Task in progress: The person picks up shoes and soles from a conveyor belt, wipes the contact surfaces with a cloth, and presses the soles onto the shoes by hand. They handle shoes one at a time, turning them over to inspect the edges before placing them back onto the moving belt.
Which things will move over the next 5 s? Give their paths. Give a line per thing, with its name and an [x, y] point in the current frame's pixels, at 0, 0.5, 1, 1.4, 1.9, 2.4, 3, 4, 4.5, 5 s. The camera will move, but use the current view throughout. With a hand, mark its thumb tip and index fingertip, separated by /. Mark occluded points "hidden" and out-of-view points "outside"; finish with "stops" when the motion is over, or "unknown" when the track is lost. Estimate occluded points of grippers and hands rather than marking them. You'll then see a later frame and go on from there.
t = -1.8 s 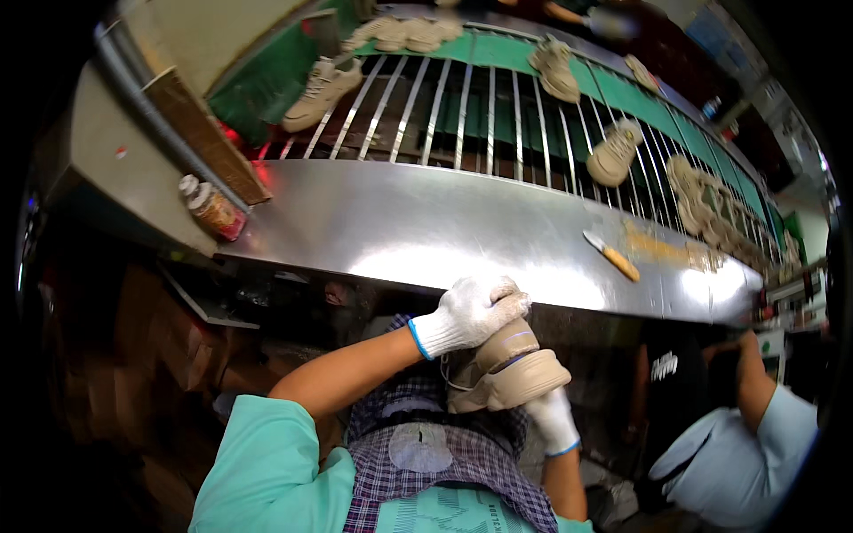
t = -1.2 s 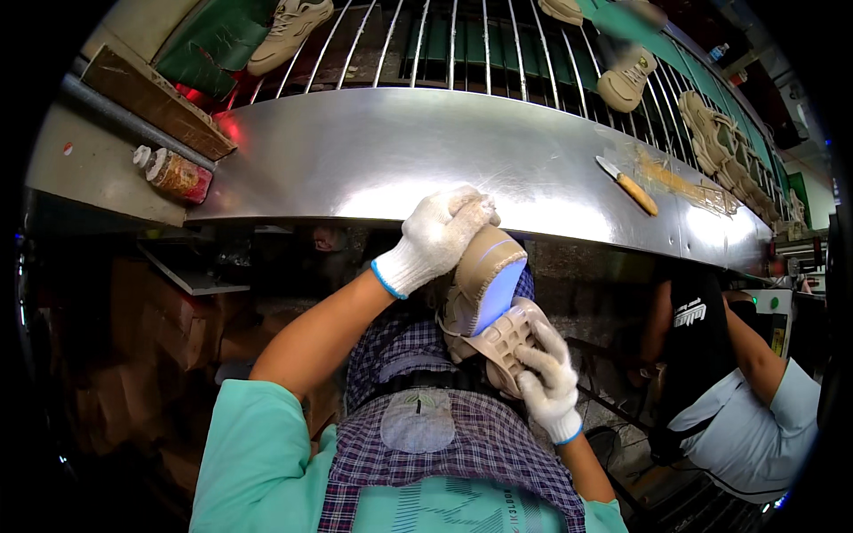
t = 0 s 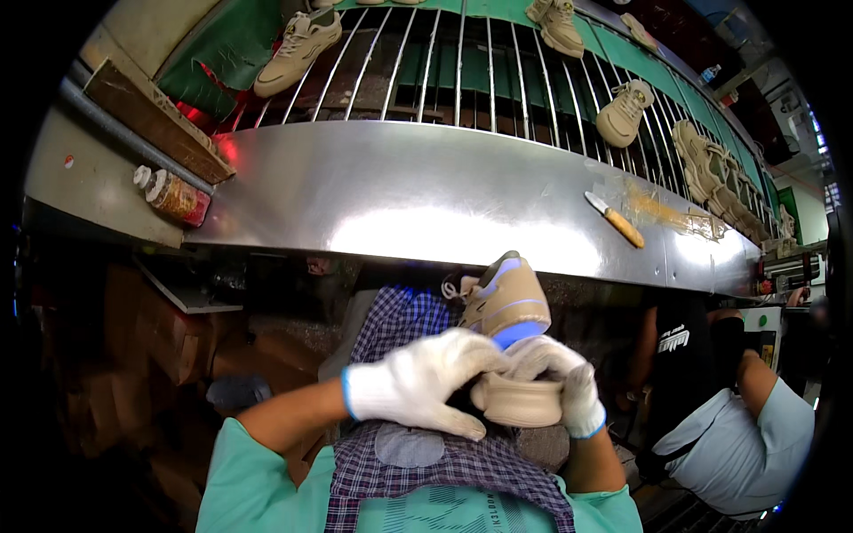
beige sneaker with sole: [509, 333] [501, 323] [511, 330] [520, 335] [414, 348] [437, 366] [563, 219] [519, 117] [512, 117] [493, 117]
left hand: [477, 422]/[503, 357] [477, 380]/[471, 335] [491, 391]/[473, 338] [491, 392]/[464, 302] [418, 256]/[453, 286] [434, 279]/[449, 323] [576, 202]/[523, 117] [534, 92]/[473, 25] [514, 82]/[460, 26] [491, 79]/[436, 20]
right hand: [592, 368]/[516, 377] [492, 391]/[537, 336] [502, 396]/[550, 323] [513, 396]/[559, 325] [419, 414]/[444, 333] [441, 420]/[470, 346] [617, 213]/[604, 163] [554, 59]/[572, 31] [536, 105]/[558, 72] [540, 124]/[523, 104]

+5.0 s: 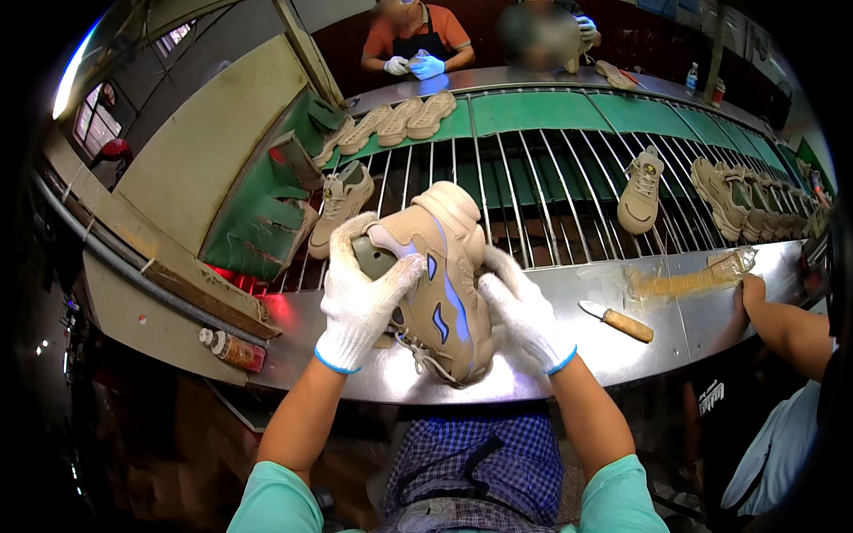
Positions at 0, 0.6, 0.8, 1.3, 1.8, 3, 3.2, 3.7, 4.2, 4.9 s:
beige sneaker with sole: [437, 286] [424, 284] [472, 290] [525, 380] [463, 368] [432, 359] [430, 361] [426, 350] [474, 301] [457, 308]
left hand: [418, 263]/[369, 221] [397, 256]/[352, 230] [459, 315]/[396, 250] [540, 454]/[547, 414] [480, 441]/[495, 424] [445, 441]/[453, 427] [440, 442]/[450, 428] [386, 394]/[381, 351] [323, 340]/[311, 320] [416, 260]/[397, 245]
right hand: [481, 277]/[478, 251] [465, 348]/[476, 314] [514, 324]/[519, 295] [603, 372]/[609, 342] [510, 388]/[542, 360] [464, 388]/[471, 352] [448, 391]/[468, 358] [469, 357]/[432, 354] [583, 369]/[580, 359] [467, 364]/[505, 316]

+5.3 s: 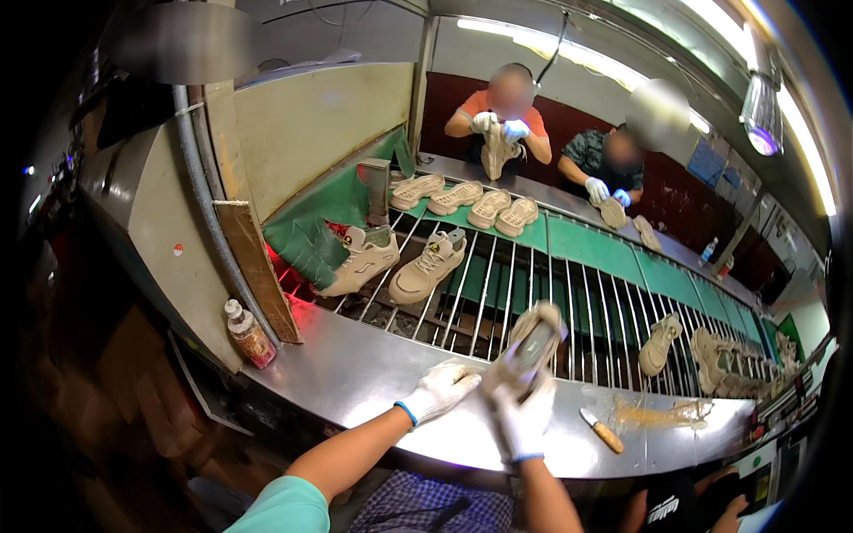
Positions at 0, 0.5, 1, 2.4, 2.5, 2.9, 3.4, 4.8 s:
beige sneaker with sole: [528, 353] [609, 309] stops
left hand: [475, 375]/[478, 371] [458, 356]/[456, 353] [414, 351]/[414, 345] [430, 311]/[429, 305] [427, 313]/[426, 308] [436, 319]/[438, 315] [528, 360]/[523, 358] [582, 393]/[576, 385]
right hand: [504, 390]/[543, 368] [511, 392]/[513, 386] [510, 437]/[513, 432] [481, 486]/[489, 487] [476, 484]/[485, 487] [477, 489]/[488, 493] [565, 433]/[557, 423] [576, 366]/[569, 360]

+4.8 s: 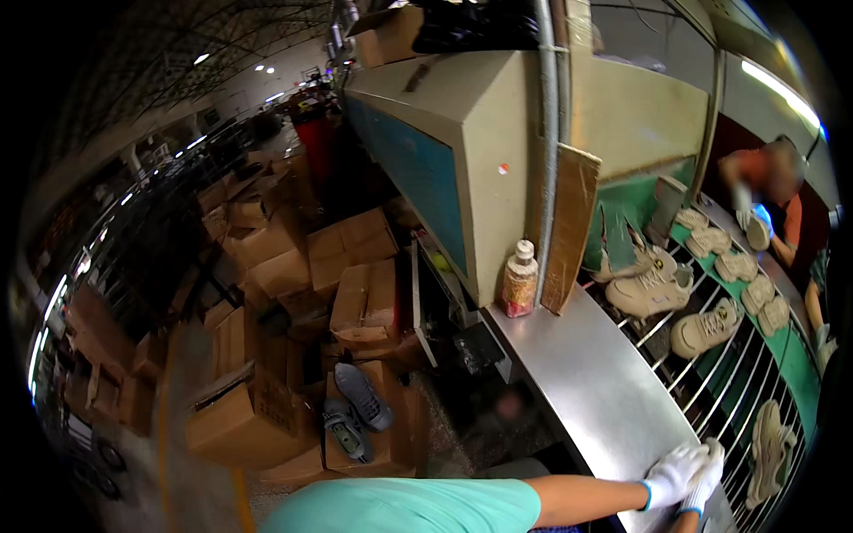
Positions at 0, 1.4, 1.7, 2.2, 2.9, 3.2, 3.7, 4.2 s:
left hand: [705, 472]/[706, 463] [687, 484]/[687, 480] [679, 500]/[682, 497] [671, 496]/[676, 487] [623, 497]/[638, 478] [628, 457]/[634, 444] [619, 379]/[620, 369] [659, 380]/[660, 365]
right hand: [713, 456]/[712, 447] [712, 463]/[719, 455] [704, 460]/[706, 456] [719, 450]/[724, 447] [723, 449]/[726, 443] [718, 452]/[722, 447] [708, 461]/[715, 455] [710, 479]/[713, 476]

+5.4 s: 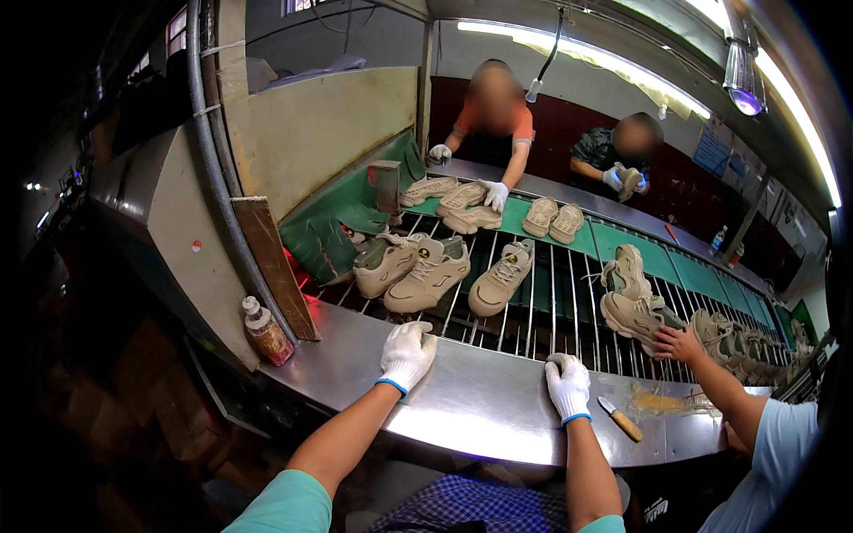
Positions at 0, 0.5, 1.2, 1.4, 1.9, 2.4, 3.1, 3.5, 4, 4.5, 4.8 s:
beige rubber sole: [473, 219] [473, 219] [473, 219] [473, 222] [475, 208] [520, 315] [507, 333] [502, 327] [495, 334] stops
beige rubber sole: hidden hidden [421, 182] [421, 182] [421, 182] [421, 182] [416, 213] [429, 194] [424, 361] [418, 363] [418, 363]
beige shoe upper on last: hidden hidden [357, 242] [357, 242] [357, 242] [357, 242] [357, 242] [357, 242] [357, 242] [347, 255] [382, 239]
left hand: [433, 338]/[426, 327] [429, 336]/[426, 324] [437, 233]/[426, 219] [443, 247]/[448, 231] [450, 233]/[452, 216] [474, 362]/[496, 347] [412, 236]/[408, 234] [401, 209]/[403, 209] [375, 400]/[377, 380] [316, 265]/[323, 270] [347, 244]/[336, 245]
right hand: [552, 364]/[553, 360] [529, 336]/[532, 330] [505, 348]/[506, 344] [501, 352]/[502, 348] [499, 349]/[499, 347] [525, 322]/[527, 315] [515, 346]/[541, 328] [515, 336]/[545, 318] [513, 332]/[532, 313] [499, 334]/[516, 315] [500, 339]/[519, 320]

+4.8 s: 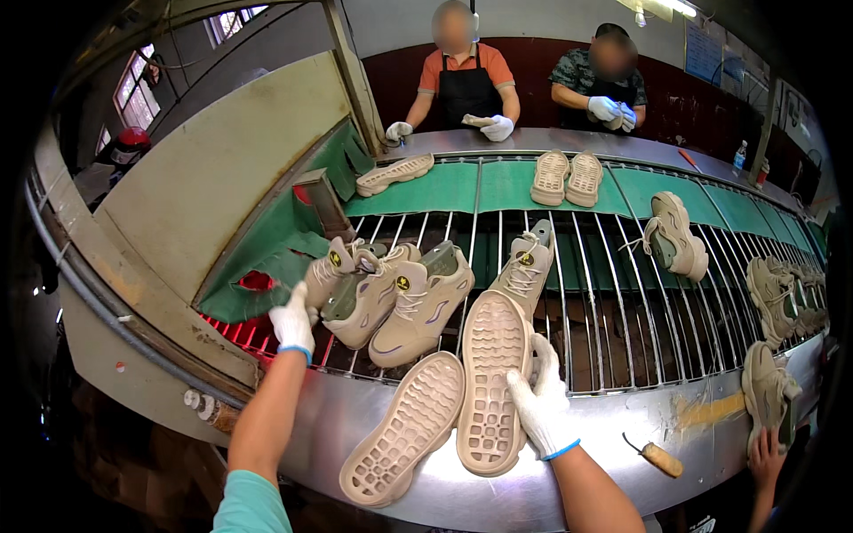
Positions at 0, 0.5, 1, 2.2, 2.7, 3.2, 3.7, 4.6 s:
beige rubber sole: [494, 382] [490, 382] [497, 378] [388, 441] [387, 438] [398, 447] [448, 486] outside
beige shoe upper on last: [333, 270] [404, 193] [384, 197] hidden hidden hidden hidden hidden
beige shoe upper on last: [369, 296] [369, 296] [369, 296] [369, 296] [387, 284] outside outside outside
left hand: [302, 284]/[294, 287] [363, 175]/[338, 161] [355, 381]/[329, 338] [391, 488]/[385, 463] [392, 484]/[386, 464] [415, 432]/[397, 385] [454, 421]/[472, 384] outside
right hand: [511, 377]/[538, 339] [509, 380]/[537, 339] [517, 366]/[542, 327] [384, 314]/[430, 279] [395, 265]/[402, 263] outside outside outside

